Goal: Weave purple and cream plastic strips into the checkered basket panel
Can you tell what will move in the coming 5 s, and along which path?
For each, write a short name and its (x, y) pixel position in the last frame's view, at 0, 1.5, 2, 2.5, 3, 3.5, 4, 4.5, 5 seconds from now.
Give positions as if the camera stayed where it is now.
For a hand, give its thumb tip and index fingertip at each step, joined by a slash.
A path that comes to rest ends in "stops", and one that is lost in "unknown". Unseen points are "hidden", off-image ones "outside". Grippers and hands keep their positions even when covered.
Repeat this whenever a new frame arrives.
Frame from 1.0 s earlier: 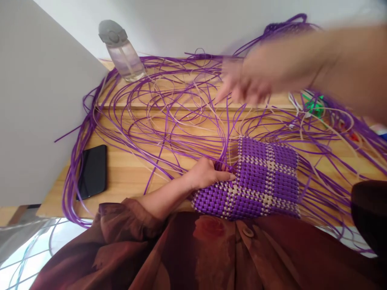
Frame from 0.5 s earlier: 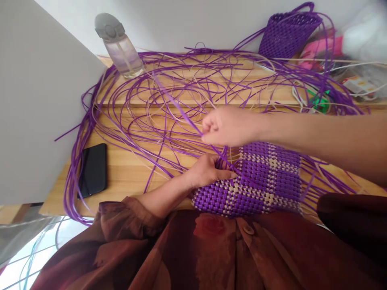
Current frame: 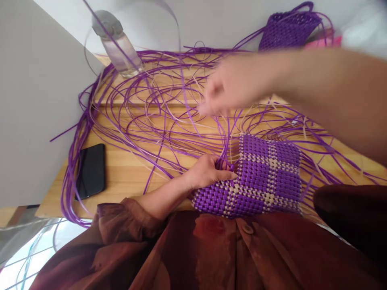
purple and cream checkered woven basket panel: (253, 179) (254, 181) (253, 181) (253, 182) (247, 185) (254, 178) stops
long purple plastic strip: hidden (233, 176) (233, 175) (232, 173) (233, 174) (232, 175) (238, 193) stops
left hand: (240, 176)/(228, 177) (235, 171)/(227, 168) (234, 173)/(226, 172) (236, 176)/(226, 170) (234, 176)/(224, 172) (234, 178)/(224, 172) (232, 176)/(225, 174) (238, 177)/(231, 177) (237, 171)/(230, 175)

